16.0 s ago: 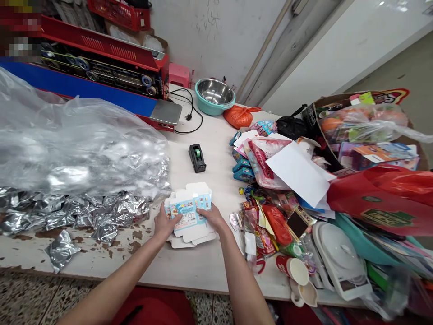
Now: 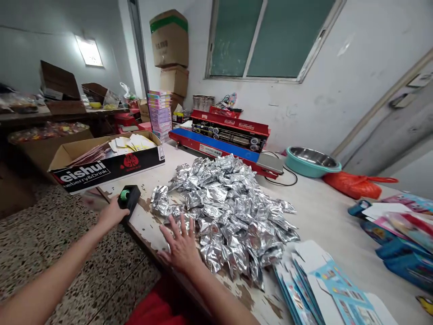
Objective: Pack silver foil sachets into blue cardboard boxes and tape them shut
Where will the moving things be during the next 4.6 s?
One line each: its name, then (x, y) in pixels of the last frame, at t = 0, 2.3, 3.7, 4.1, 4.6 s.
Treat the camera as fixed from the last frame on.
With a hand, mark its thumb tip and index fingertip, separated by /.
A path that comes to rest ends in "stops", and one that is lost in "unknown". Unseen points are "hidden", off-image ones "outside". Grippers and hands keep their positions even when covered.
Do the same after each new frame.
black tape dispenser: (127, 201) (164, 223) stops
blue cardboard box: hidden (351, 295) (193, 311) (190, 321) (179, 303)
left hand: (129, 209)/(119, 196) (262, 275)/(258, 241) (202, 262)/(208, 263) (187, 276)/(192, 272) (174, 260)/(175, 257)
right hand: (159, 252)/(161, 226) (351, 290)/(353, 296) (206, 279)/(201, 277) (205, 284)/(203, 283) (189, 261)/(194, 265)

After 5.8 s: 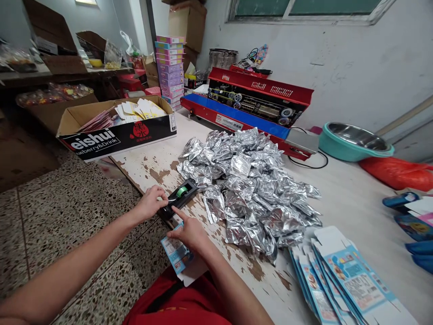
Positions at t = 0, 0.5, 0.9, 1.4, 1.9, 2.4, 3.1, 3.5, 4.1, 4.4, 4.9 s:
blue cardboard box: (181, 255) (183, 256) (182, 255) (180, 254) (194, 234) (229, 254) (247, 288) (246, 283) (240, 262) (241, 254) (227, 260)
silver foil sachet: hidden hidden hidden hidden hidden hidden hidden (212, 223) (228, 242) hidden hidden
left hand: (168, 202)/(167, 203) (167, 202)/(166, 204) (164, 207)/(160, 208) (156, 213)/(150, 216) (187, 224)/(178, 207) (210, 271)/(223, 277) (217, 215)/(220, 203) (213, 222)/(210, 211) (224, 232)/(225, 222) (239, 240)/(244, 229) (220, 243)/(209, 219)
right hand: (168, 236)/(173, 207) (169, 236)/(173, 206) (170, 235)/(174, 206) (170, 233)/(180, 206) (190, 242)/(208, 217) (250, 247)/(252, 227) (245, 320)/(255, 264) (240, 312)/(257, 266) (235, 274)/(260, 248) (229, 257)/(261, 242) (227, 267)/(251, 242)

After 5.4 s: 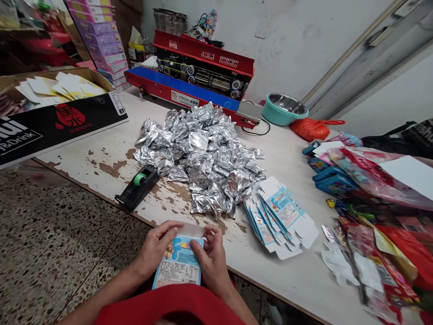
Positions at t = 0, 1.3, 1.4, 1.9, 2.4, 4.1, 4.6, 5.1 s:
blue cardboard box: (180, 261) (164, 237) (152, 237) (154, 240) (161, 213) (94, 168) stops
blue cardboard box: hidden hidden hidden hidden hidden hidden (215, 222) (194, 231)
left hand: (178, 229)/(181, 227) (117, 200)/(122, 198) (120, 195)/(123, 194) (121, 200)/(120, 205) (124, 208)/(126, 208) (135, 178)/(137, 172) (198, 205)/(191, 190) (193, 218)/(192, 221)
right hand: (195, 239)/(199, 228) (146, 219)/(155, 207) (131, 226)/(137, 201) (128, 239)/(132, 201) (147, 216)/(159, 194) unknown

